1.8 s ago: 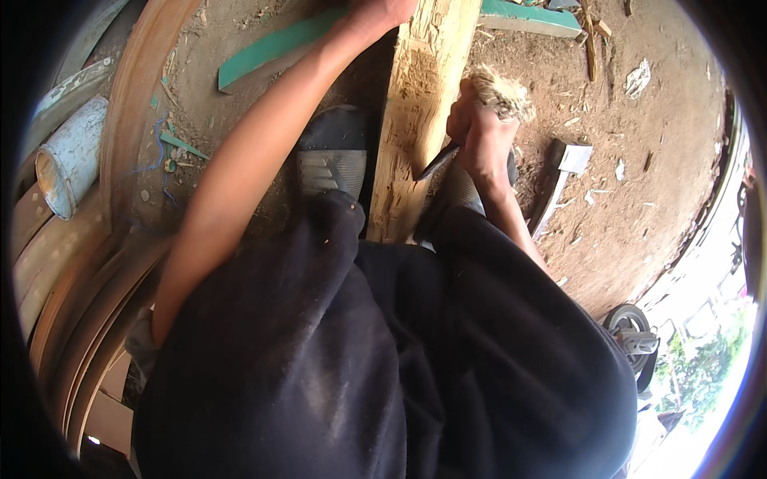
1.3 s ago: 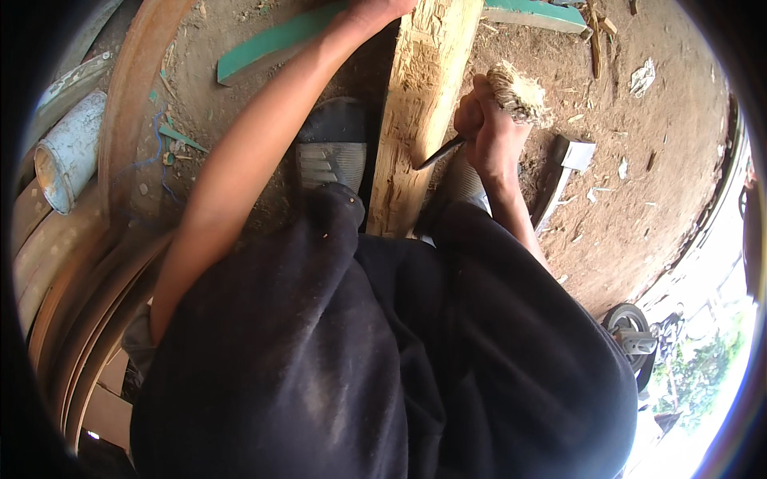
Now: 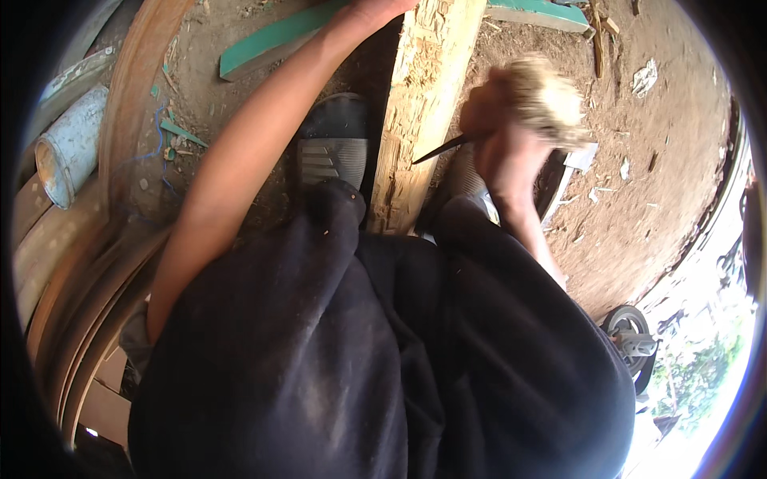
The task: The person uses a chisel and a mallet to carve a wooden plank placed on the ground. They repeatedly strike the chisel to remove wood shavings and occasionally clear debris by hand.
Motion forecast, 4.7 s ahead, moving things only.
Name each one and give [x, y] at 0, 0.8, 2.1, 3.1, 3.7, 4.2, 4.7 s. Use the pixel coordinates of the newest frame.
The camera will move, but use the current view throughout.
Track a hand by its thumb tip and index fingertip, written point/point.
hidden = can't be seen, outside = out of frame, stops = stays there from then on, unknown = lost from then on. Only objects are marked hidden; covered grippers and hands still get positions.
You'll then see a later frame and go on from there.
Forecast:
chisel with frayed wooden handle: [494, 123] [511, 115] [533, 114] [607, 101] [583, 126] [566, 113] [561, 116]
long pale wooden plank: [423, 87] [424, 83] [428, 61] [415, 26] [422, 24] [423, 37] [424, 40]
right hand: [459, 92]/[452, 94] [512, 67]/[501, 96] [546, 70]/[527, 39] [624, 107]/[577, 40] [611, 109]/[567, 45] [598, 108]/[537, 25] [575, 89]/[517, 16]

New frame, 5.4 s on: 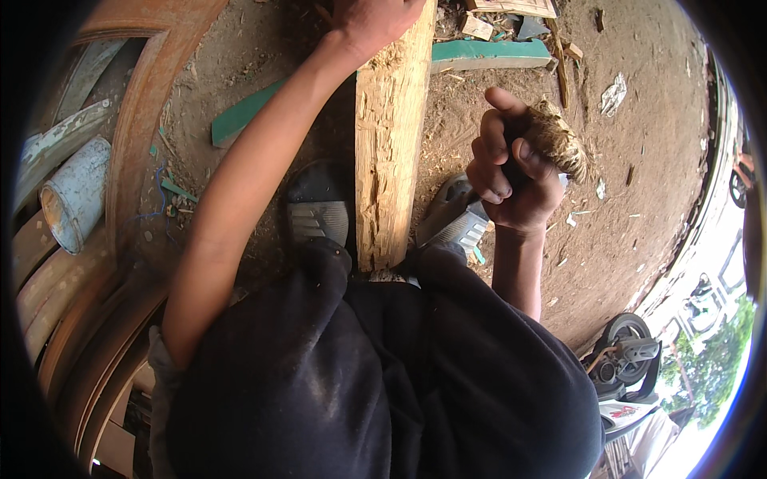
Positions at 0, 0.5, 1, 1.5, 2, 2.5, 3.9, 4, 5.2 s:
chisel with frayed wooden handle: [507, 177] [461, 167] [489, 123] [493, 97] [451, 97] [446, 98] [432, 111] [433, 98] [497, 119]
left hand: outside outside outside outside outside outside [329, 75]/[320, 37] [368, 71]/[370, 28] [410, 27]/outside
right hand: [524, 141]/[481, 95] [453, 130]/[446, 111] [518, 53]/[505, 95] [470, 43]/[472, 71] [453, 43]/[459, 70] [442, 48]/[449, 67] [405, 60]/[404, 68] [421, 48]/[419, 54] outside/[490, 42]

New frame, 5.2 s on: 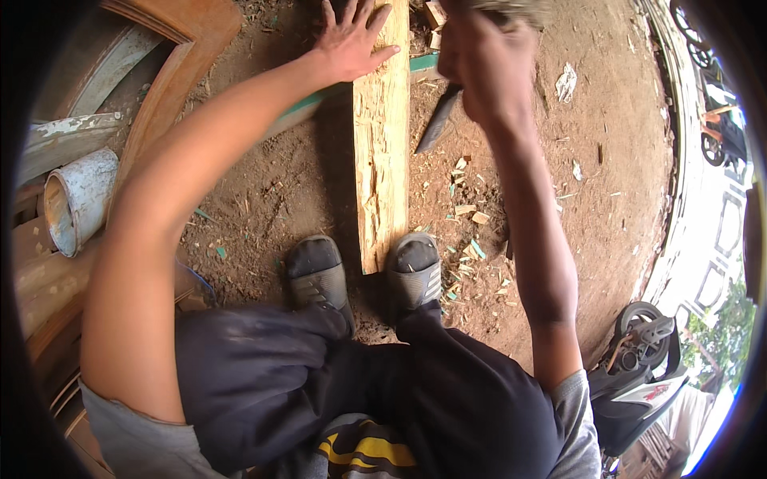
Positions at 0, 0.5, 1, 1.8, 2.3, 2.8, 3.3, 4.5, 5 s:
chisel with frayed wooden handle: [464, 72] [427, 80] [440, 65] [435, 70] [411, 99] [411, 94] [430, 79] [435, 79] [414, 97]
right hand: outside/[448, 21] [415, 34]/[404, 32] [421, 29]/[419, 42] [413, 31]/[411, 46] [408, 39]/[400, 49] [398, 43]/[396, 56] [414, 29]/[412, 47] [412, 33]/[408, 50] [397, 46]/[393, 57]

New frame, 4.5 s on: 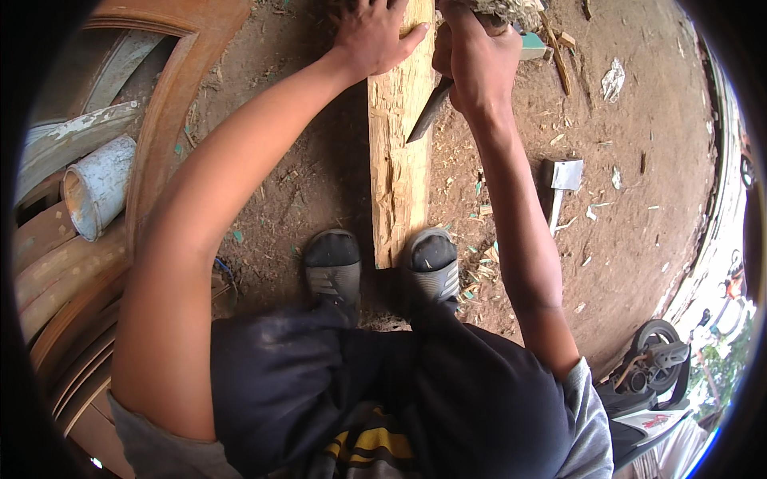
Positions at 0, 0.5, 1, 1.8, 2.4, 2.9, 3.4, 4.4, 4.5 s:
chisel with frayed wooden handle: [460, 69] [438, 87] [444, 102] [448, 80] [458, 81] [441, 89] [449, 79] [456, 102] [460, 105]
right hand: [432, 14]/[428, 34] [418, 29]/[413, 40] [424, 48]/[418, 62] [431, 19]/[428, 35] [444, 19]/[444, 39] [424, 27]/[425, 45] [430, 21]/[428, 36] [433, 59]/[436, 63] [442, 57]/[446, 59]

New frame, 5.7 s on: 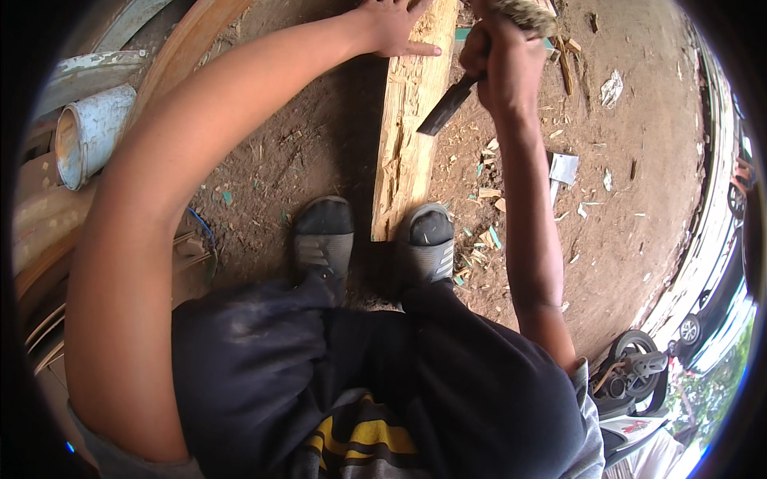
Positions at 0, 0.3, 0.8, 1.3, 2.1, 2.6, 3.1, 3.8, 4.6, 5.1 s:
chisel with frayed wooden handle: [477, 69] [426, 108] [440, 115] [441, 136] [418, 151] [419, 158] [430, 152] [442, 144] [411, 116] [433, 121]
left hand: [430, 55]/outside [415, 48]/outside [435, 52]/outside unknown
right hand: [480, 7]/[484, 28] [411, 50]/[409, 62] [423, 61]/[417, 69] [424, 87]/[418, 89] [404, 104]/[397, 90] [406, 104]/[405, 100] [416, 103]/[417, 108] [431, 93]/[428, 100] [389, 61]/[384, 63] [428, 60]/[428, 84]

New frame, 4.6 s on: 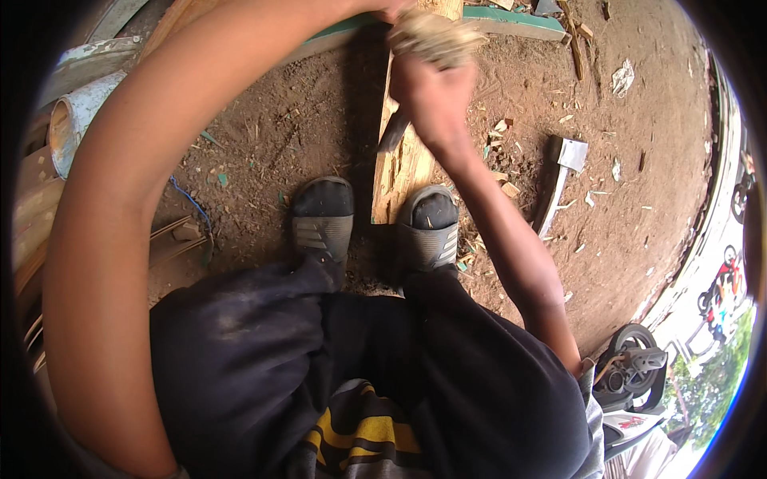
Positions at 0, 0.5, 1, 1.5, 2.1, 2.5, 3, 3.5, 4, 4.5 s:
chisel with frayed wooden handle: [415, 91] [439, 97] [442, 100] [491, 95] [449, 81] [488, 71] [461, 64] [460, 54] [464, 47] [487, 37]
right hand: [392, 33]/[386, 35] [434, 33]/[434, 59] [432, 37]/[424, 52] [491, 40]/[491, 84] [447, 18]/[439, 44] [497, 16]/[497, 50] [469, 5]/[474, 26] outside/[463, 11] outside/[463, 11] outside

